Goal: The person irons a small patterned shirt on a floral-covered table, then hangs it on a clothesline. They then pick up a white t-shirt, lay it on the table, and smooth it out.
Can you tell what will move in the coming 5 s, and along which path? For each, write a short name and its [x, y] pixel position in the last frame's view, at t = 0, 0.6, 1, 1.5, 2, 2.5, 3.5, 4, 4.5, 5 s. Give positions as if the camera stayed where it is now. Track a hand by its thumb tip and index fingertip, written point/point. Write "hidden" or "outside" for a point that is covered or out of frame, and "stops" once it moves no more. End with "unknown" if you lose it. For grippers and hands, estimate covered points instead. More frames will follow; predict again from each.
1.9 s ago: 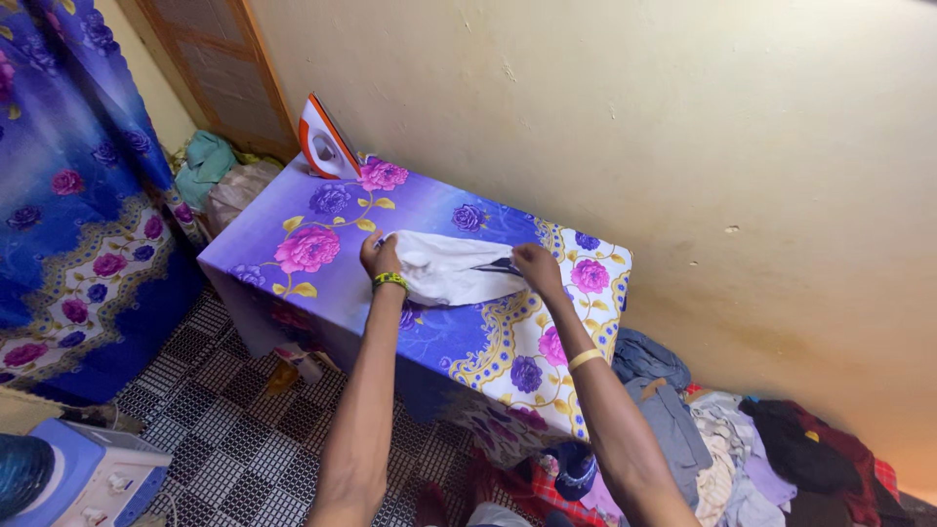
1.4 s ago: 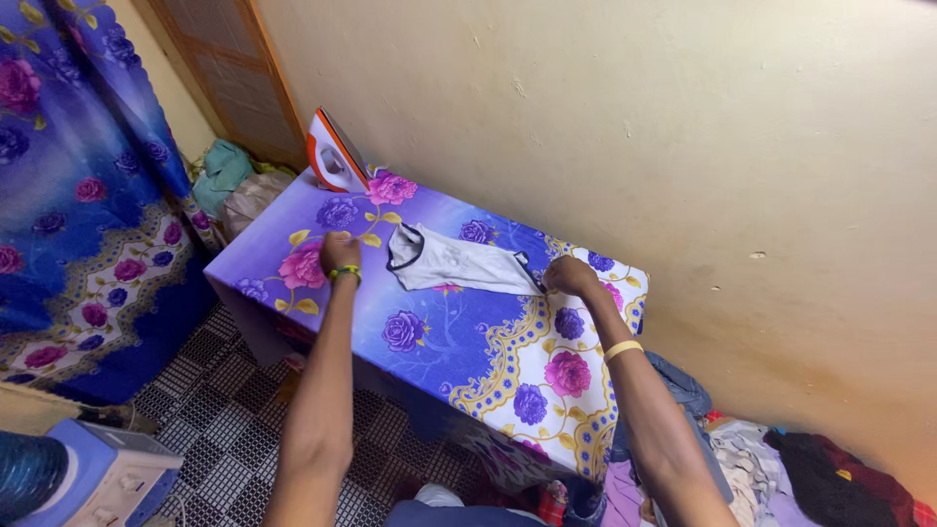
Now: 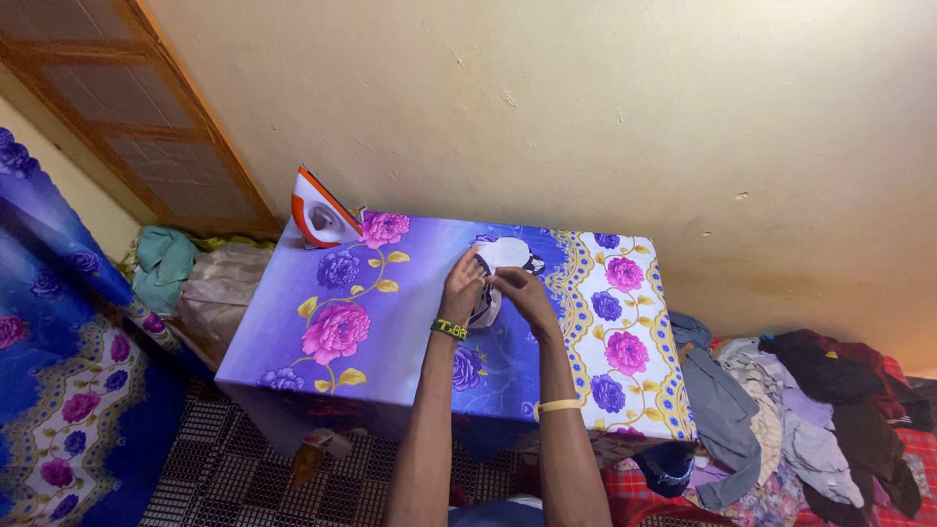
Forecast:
white baby bodysuit with navy trim: [498, 268] [473, 278] [456, 285] [496, 277] [502, 288] [505, 276] [555, 267] [594, 268] [591, 258] [582, 255]
left hand: [481, 279]/[475, 246] [453, 262]/[446, 262] [491, 266]/[488, 271] [494, 251]/[486, 245] [477, 256]/[480, 260] [482, 254]/[481, 250] [520, 240]/[514, 226] [588, 274]/[583, 268] [582, 256]/[572, 227] [537, 228]/[536, 210]
right hand: [498, 280]/[497, 274] [511, 281]/[513, 273] [515, 285]/[506, 281] [533, 268]/[531, 264] [531, 259]/[538, 234] [544, 235]/[538, 240] [590, 237]/[575, 235] [602, 228]/[591, 223] [592, 233]/[583, 230] [598, 231]/[594, 227]

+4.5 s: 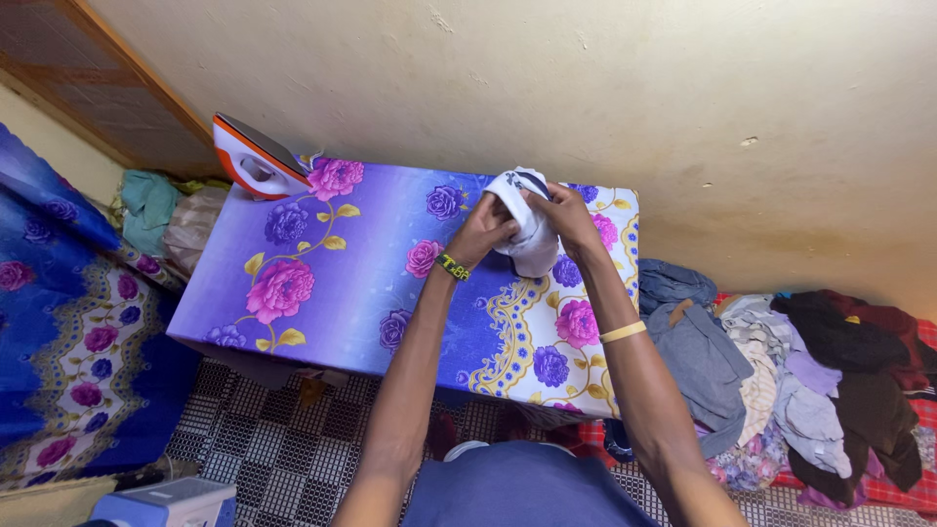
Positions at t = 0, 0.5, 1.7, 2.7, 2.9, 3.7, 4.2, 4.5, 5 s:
white baby bodysuit with navy trim: [527, 222] [517, 220] [503, 207] [479, 236] [476, 238] [474, 207] [485, 214] [478, 139] [470, 267]
left hand: [516, 220]/[511, 186] [459, 190]/[464, 168] [460, 226]/[468, 204] [440, 240]/[433, 236] [426, 232]/[422, 230] [378, 194]/[369, 175] [392, 194]/[383, 177] [346, 105]/[334, 107] [361, 288]/[366, 288]
right hand: [526, 195]/[520, 190] [537, 191]/[538, 185] [579, 185]/[576, 178] [520, 215]/[531, 196] [513, 221]/[504, 202] [557, 180]/[556, 173] [558, 194]/[565, 201] [603, 93]/[599, 75] [538, 334]/[533, 331]

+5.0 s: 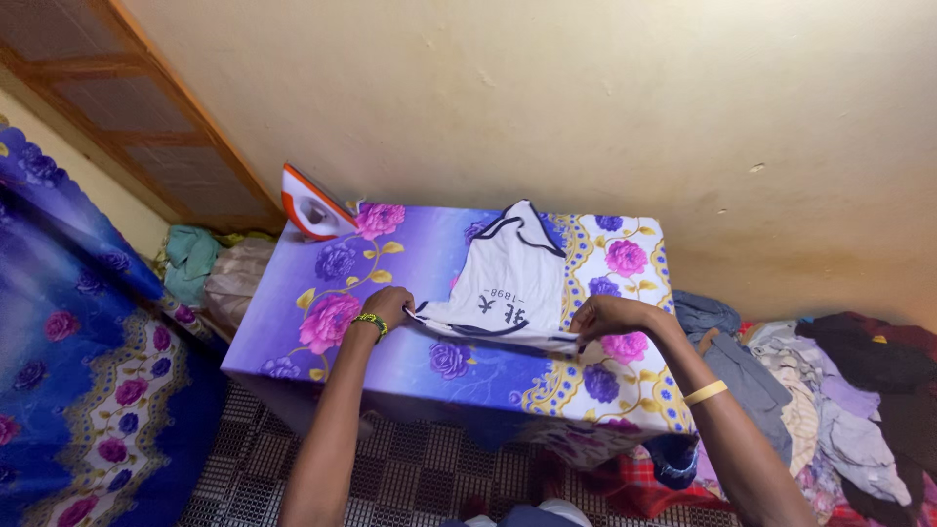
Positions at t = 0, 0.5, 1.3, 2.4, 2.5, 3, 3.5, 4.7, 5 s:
white baby bodysuit with navy trim: [508, 285] [490, 285] [494, 278] [484, 273] [483, 273] [481, 274] [479, 278] [474, 286] [476, 278]
left hand: [402, 313]/[406, 312] [484, 307]/[446, 289] [470, 263]/[432, 250] [439, 256]/[418, 235] [433, 259]/[411, 240] [425, 263]/[402, 247] [427, 275]/[404, 255] [422, 320]/[403, 296] [424, 293]/[404, 277]
right hand: [580, 342]/[574, 342] [513, 306]/[515, 280] [511, 268]/[516, 243] [507, 248]/[515, 225] [515, 242]/[527, 219] [511, 238]/[515, 218] [503, 274]/[508, 248] [501, 297]/[511, 272] [493, 284]/[504, 261]

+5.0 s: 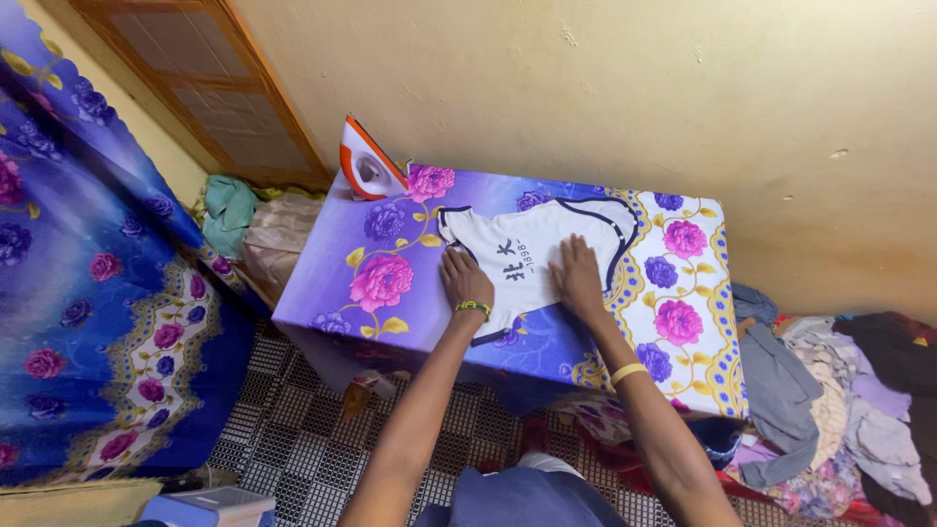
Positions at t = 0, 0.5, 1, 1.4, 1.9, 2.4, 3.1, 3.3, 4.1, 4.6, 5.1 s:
white baby bodysuit with navy trim: [533, 258] [533, 242] [533, 240] [523, 240] [507, 240] [512, 253] [510, 244] [505, 244] [505, 257] [507, 251] [509, 250]
left hand: [476, 268]/[458, 249] [469, 231]/[459, 220] [441, 233]/[439, 230] [497, 226]/[475, 208] [471, 226]/[446, 204] [466, 238]/[453, 215] [491, 244]/[481, 217] [482, 253]/[465, 227] [500, 220]/[498, 224] [599, 254]/[586, 242] [587, 243]/[582, 242]
right hand: [550, 265]/[564, 243] [545, 229]/[550, 211] [544, 225]/[548, 206] [516, 227]/[517, 207] [506, 215]/[522, 192] [543, 238]/[566, 217] [498, 244]/[508, 222] [512, 248]/[520, 226] [615, 253]/[626, 253] [616, 247]/[628, 242] [613, 242]/[619, 244]

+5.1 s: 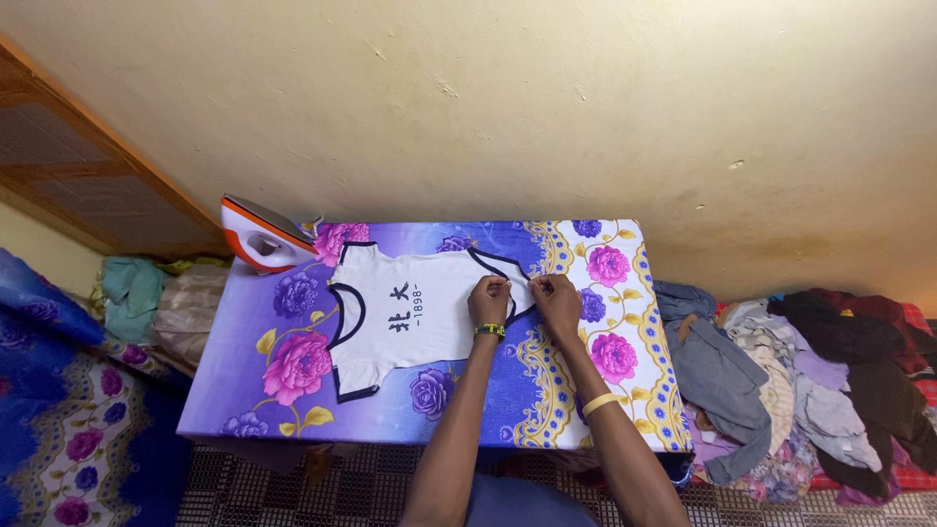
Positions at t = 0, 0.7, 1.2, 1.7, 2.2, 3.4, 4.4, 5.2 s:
right hand: [531, 283]/[538, 282] [520, 284]/[523, 279] [514, 295]/[519, 290] stops

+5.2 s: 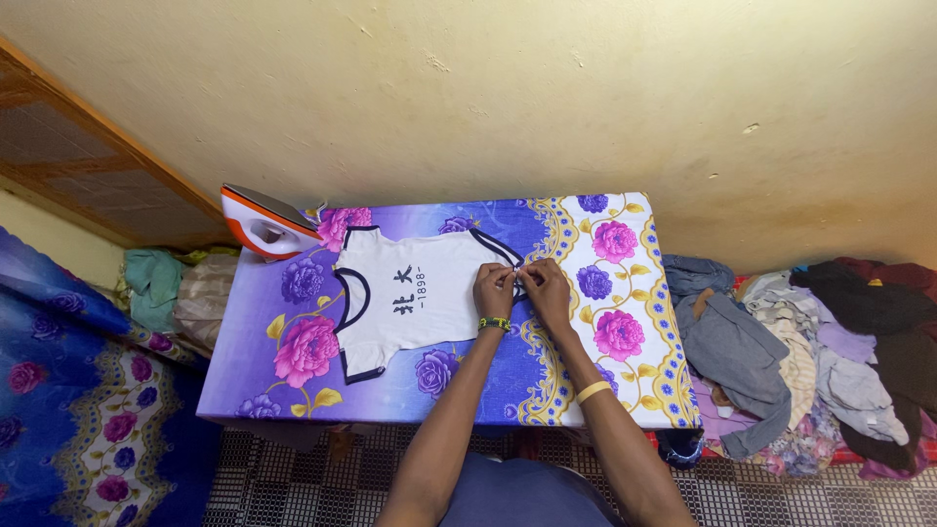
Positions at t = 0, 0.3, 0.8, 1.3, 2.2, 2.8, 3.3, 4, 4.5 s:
right hand: [521, 272]/[524, 270] [521, 274]/[523, 269] [520, 275]/[521, 266] [518, 276]/[519, 265] [541, 274]/[542, 276] [529, 280]/[538, 273] [522, 277]/[521, 271] [524, 276]/[531, 257] [517, 277]/[530, 252]

